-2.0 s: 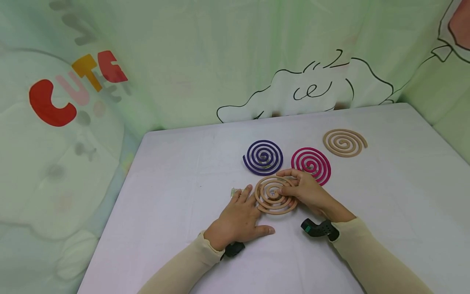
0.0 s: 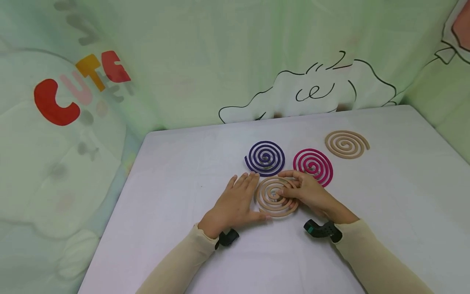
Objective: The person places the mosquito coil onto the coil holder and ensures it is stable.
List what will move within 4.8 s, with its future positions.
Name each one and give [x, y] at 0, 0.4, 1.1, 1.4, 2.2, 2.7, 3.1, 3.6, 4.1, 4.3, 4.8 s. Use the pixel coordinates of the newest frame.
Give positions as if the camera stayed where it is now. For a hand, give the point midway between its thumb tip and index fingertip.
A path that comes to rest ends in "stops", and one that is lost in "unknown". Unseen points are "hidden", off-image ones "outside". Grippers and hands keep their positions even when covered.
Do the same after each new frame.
beige mosquito coil: [277, 197] [278, 197] [278, 197] [278, 197] [272, 193] [268, 191] [265, 189] [263, 188] stops
small metal coil holder: [276, 197] [276, 197] [278, 197] [278, 197] [273, 194] [268, 192] [266, 190] [264, 188] stops
left hand: [275, 194] [277, 196] [276, 200] [276, 200] [271, 197] [268, 195] [266, 194] [264, 192] [262, 192] [261, 194] [261, 197]
right hand: [288, 183] [289, 186] [297, 193] [298, 194] [290, 190] [286, 187] [283, 186] [281, 184] stops

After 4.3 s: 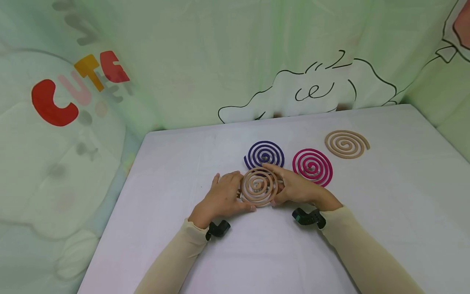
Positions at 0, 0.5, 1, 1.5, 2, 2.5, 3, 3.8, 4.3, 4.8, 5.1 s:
left hand: [260, 194] [260, 197] [258, 198] [256, 198] [254, 197] [247, 192] [248, 193] [243, 189] [243, 192] stops
right hand: [277, 183] [277, 185] [275, 186] [274, 186] [272, 186] [271, 185] [271, 185] [277, 182] [287, 186] [302, 192] [308, 193]

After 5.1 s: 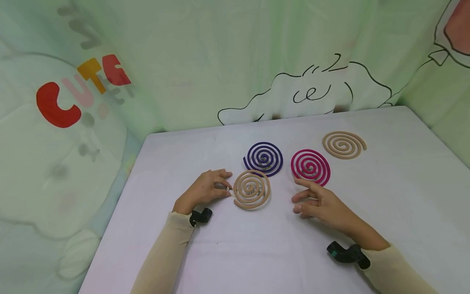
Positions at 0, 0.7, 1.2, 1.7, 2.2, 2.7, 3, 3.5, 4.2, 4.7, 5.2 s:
small metal coil holder: [231, 193] [222, 201] [229, 218] [260, 233] [281, 239] [301, 228] [305, 224] [310, 216] [312, 211] stops
left hand: [241, 192] [230, 202] [236, 218] [266, 232] [288, 237] [306, 228] [311, 224] [317, 216] [319, 210] stops
right hand: [306, 192] [320, 196] [333, 196] [338, 196] [340, 196] [342, 194] [344, 194] stops

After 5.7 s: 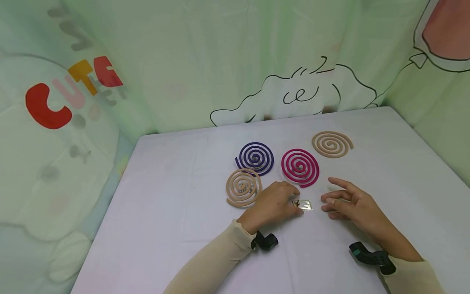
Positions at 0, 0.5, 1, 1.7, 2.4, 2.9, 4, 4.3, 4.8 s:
beige mosquito coil: [331, 145] [331, 145] [331, 145] [330, 145] [333, 147] [335, 148] [343, 161] [344, 165] [343, 168]
left hand: [311, 203] [308, 203] [308, 205] [303, 216] [305, 220] stops
right hand: [338, 188] [348, 180] [359, 152] [345, 140] [358, 142] [360, 147] [367, 155] [368, 160] [366, 162]

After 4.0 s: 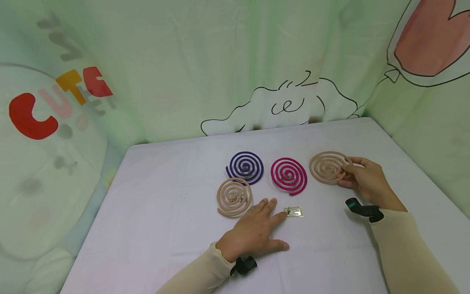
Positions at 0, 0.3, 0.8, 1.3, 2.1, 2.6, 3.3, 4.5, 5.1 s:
beige mosquito coil: [329, 167] [330, 171] [329, 174] [324, 177] [311, 191] [304, 198] [297, 203] [292, 205] [291, 205]
right hand: [351, 162] [352, 166] [350, 169] [346, 171] [327, 181] [318, 187] [310, 190] [304, 192] [302, 191]

